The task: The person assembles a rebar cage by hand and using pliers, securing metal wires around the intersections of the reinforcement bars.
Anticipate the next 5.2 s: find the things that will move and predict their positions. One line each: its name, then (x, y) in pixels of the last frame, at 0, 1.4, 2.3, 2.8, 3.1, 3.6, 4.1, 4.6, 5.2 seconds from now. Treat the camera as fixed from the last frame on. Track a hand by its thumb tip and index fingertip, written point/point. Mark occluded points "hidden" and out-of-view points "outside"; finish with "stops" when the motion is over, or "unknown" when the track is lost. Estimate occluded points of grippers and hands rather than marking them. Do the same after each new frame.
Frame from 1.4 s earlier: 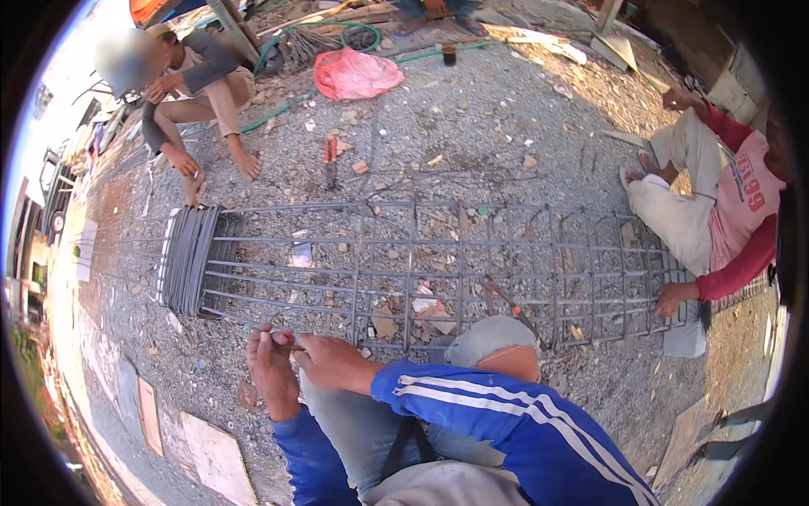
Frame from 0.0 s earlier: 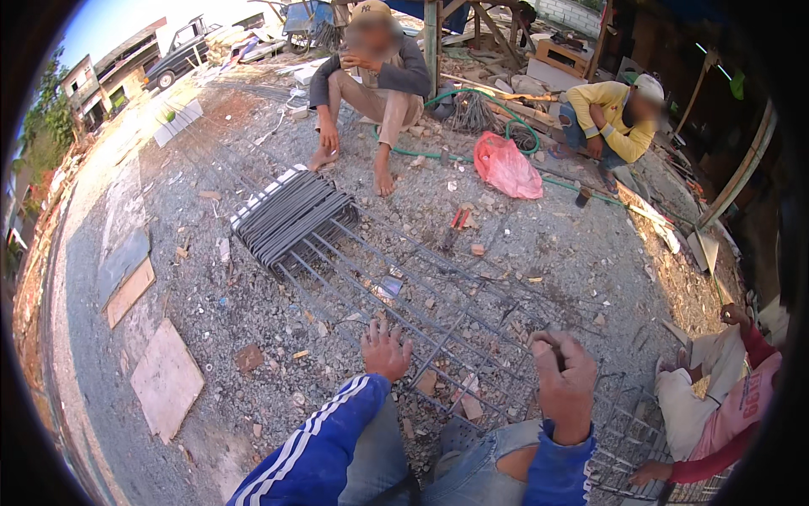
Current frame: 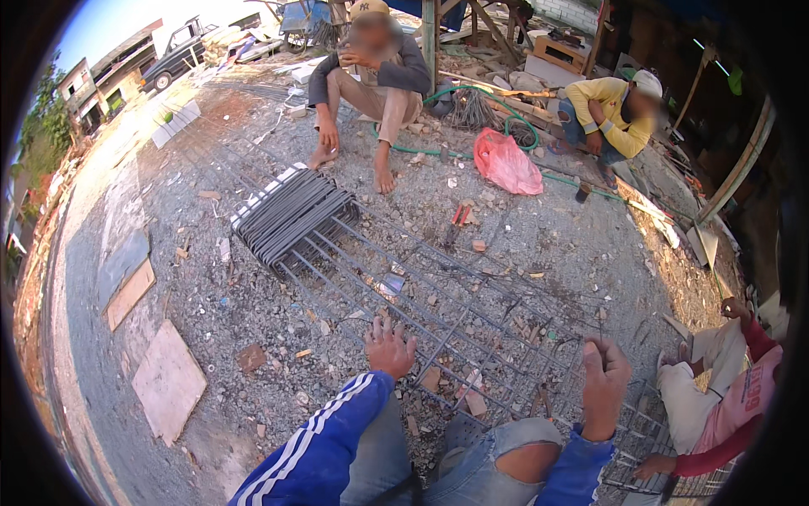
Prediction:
pliers with black and orange handles: hidden (589, 405) (534, 410) stops
thin metal tie wire: hidden hidden hidden hidden hidden hidden (434, 355) (410, 354) (431, 359)
right hand: (561, 358)/(563, 351) (577, 406)/(584, 408) (576, 375)/(584, 369) (417, 423)/(424, 413) (410, 432)/(409, 417) (417, 434)/(399, 406) (454, 376)/(454, 366) (430, 382)/(429, 372) (447, 375)/(442, 363)

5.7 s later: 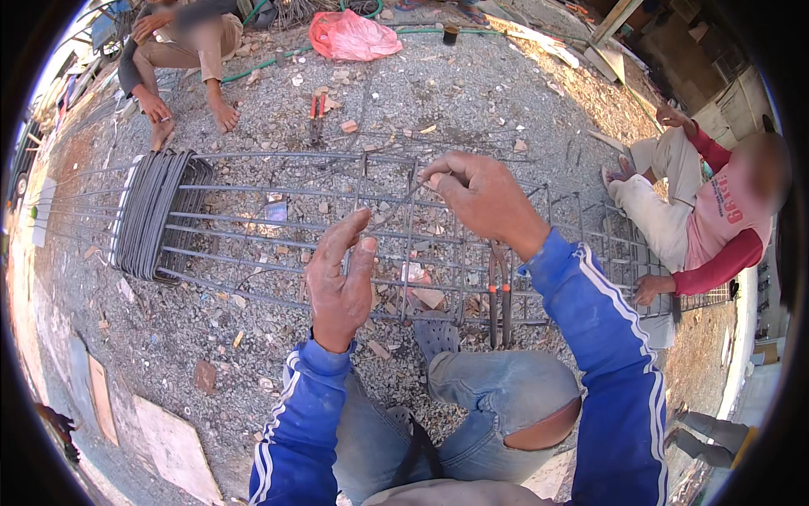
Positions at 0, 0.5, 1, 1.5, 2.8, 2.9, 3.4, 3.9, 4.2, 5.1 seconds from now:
thin metal tie wire: (402, 196) (425, 222) (435, 220) (433, 223) (403, 235) (405, 235) (406, 240) (410, 233) (407, 232) (403, 242)
left hand: (369, 248)/(366, 229) (397, 264)/(395, 248) (430, 263)/(414, 250) (424, 255)/(419, 253) (393, 227)/(386, 229) (400, 235)/(390, 241) (416, 253)/(392, 244) (407, 231)/(403, 229) (401, 223)/(403, 221) (394, 257)/(391, 255)
right hand: (440, 187)/(435, 181) (460, 207)/(447, 196) (461, 223)/(451, 211) (447, 232)/(448, 225) (405, 239)/(419, 243) stops

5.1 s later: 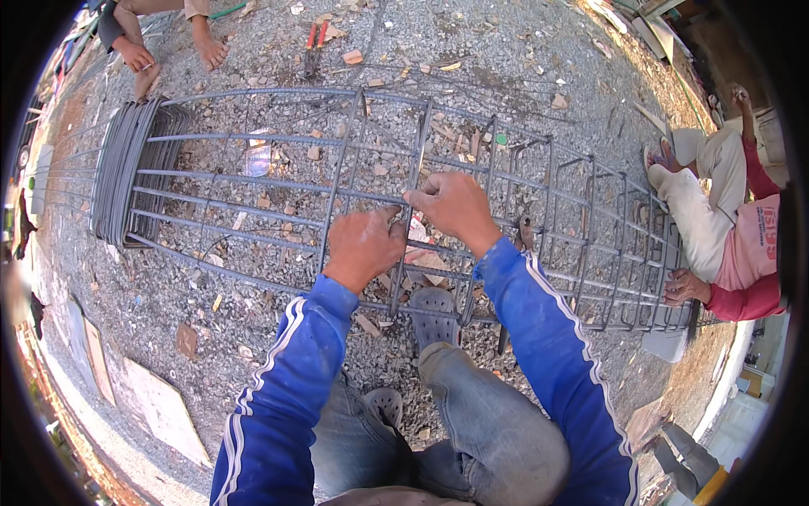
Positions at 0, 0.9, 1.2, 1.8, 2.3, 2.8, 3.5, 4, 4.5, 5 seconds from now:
pliers with black and orange handles: (526, 240) (526, 240) (526, 240) (526, 240) (526, 240) (526, 240) (515, 271) (552, 271) (508, 212) (490, 203)
thin metal tie wire: (406, 206) (409, 202) (414, 200) (409, 196) (427, 191) (420, 193) (407, 196) (385, 197) (439, 201) (434, 208)
left hand: (393, 225)/(389, 220) (387, 219)/(387, 211) (407, 209)/(403, 206) (414, 231)/(414, 206) (417, 224)/(418, 198) (419, 216)/(416, 192) (414, 223)/(404, 190) (405, 209)/(391, 199) (439, 193)/(484, 191) (461, 194)/(488, 190)
right hand: (410, 200)/(428, 203) (420, 195)/(431, 203) (423, 202)/(428, 203) (409, 186)/(414, 179) (433, 199)/(456, 188) (506, 230)/(531, 187) (501, 311)/(539, 275) (557, 301)/(539, 279) (536, 231)/(525, 215) (499, 206)/(502, 185)

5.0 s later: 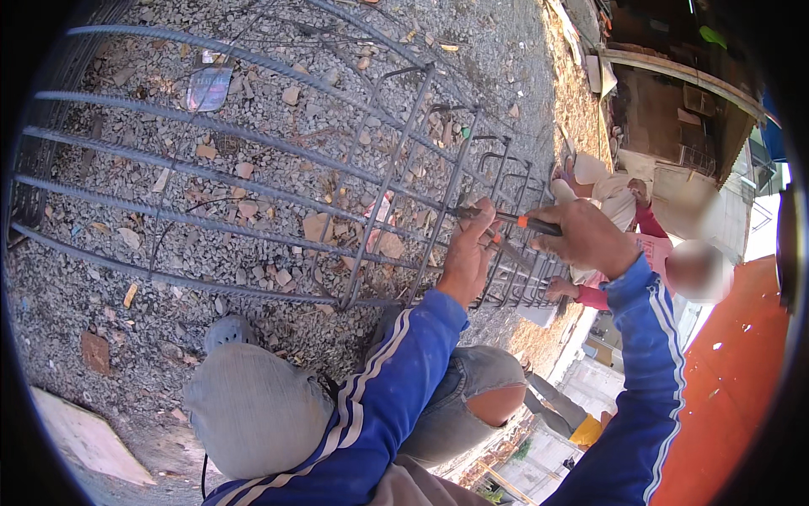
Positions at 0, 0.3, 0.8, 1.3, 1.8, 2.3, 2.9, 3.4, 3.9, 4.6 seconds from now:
pliers with black and orange handles: (511, 228) (507, 240) (514, 230) (500, 252) (514, 229) (519, 225) (499, 250) (508, 242) (493, 242) (499, 251)
left hand: (480, 208)/(490, 204) (479, 213)/(491, 221) (500, 209)/(506, 221) (483, 218)/(501, 232) (489, 201)/(506, 210) (492, 200)/(505, 202) (491, 217)/(492, 212) (493, 206)/(487, 204) (475, 206)/(487, 215) (489, 214)/(496, 226)
right hand: (536, 244)/(534, 224) (528, 259)/(529, 239) (571, 261)/(560, 222) (521, 304)/(541, 258) (552, 249)/(560, 211) (549, 246)/(555, 232) (518, 290)/(530, 290) (535, 279)/(543, 241) (520, 280)/(522, 233) (528, 294)/(520, 244)

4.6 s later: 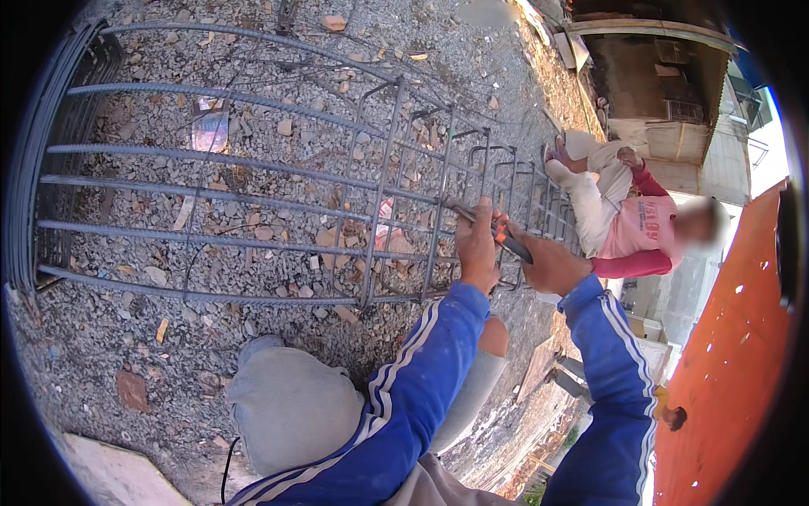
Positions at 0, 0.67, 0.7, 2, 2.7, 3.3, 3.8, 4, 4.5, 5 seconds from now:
pliers with black and orange handles: (499, 233) (504, 233) (504, 233) (493, 218) (487, 225) (490, 225) (489, 216) (487, 227) (482, 230) (448, 237)
left hand: (482, 200)/(491, 210) (478, 205)/(495, 217) (478, 206)/(494, 218) (463, 187)/(481, 199) (465, 195)/(483, 212) (465, 190)/(489, 197) (465, 184)/(482, 193) (465, 201)/(485, 211) (449, 207)/(467, 217) (428, 203)/(423, 200)
right hand: (534, 267)/(517, 223) (534, 257)/(532, 230) (532, 257)/(531, 231) (532, 238)/(538, 222) (510, 270)/(523, 271) (525, 254)/(529, 247) (533, 247)/(539, 229) (515, 274)/(519, 269) (514, 272)/(509, 270) (485, 267)/(477, 263)

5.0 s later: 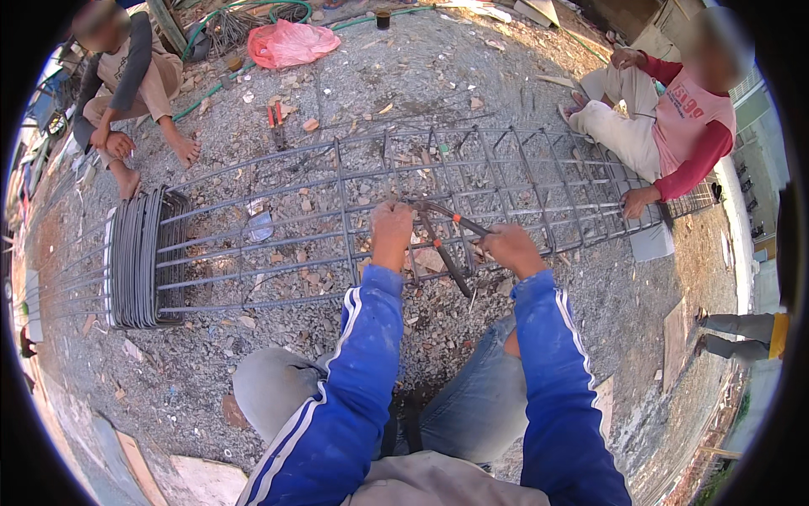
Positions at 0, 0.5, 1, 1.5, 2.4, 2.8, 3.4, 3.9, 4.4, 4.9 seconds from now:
pliers with black and orange handles: (447, 229) (444, 230) (464, 216) stops
thin metal tie wire: (410, 204) (422, 201) (395, 198) (375, 201) (379, 205) (388, 197) (385, 204) (381, 209) (382, 201) (373, 197)
left hand: (407, 209)/(409, 210) (402, 216)/(398, 210) (382, 195)/(379, 200) (358, 209)/(349, 207) (358, 218)/(338, 209) (378, 202)/(368, 202) (371, 196)/(378, 205) (367, 206)/(375, 219) (374, 198)/(368, 204) (368, 191)/(369, 198)
right hand: (488, 239)/(487, 241) (472, 213)/(477, 203) (417, 200)/(423, 184) (396, 194)/(399, 193) (418, 190)/(419, 185) (406, 197)/(403, 188) (403, 190)/(410, 195) (390, 195)/(393, 189) (392, 195)/(396, 198) (380, 202)/(383, 203)

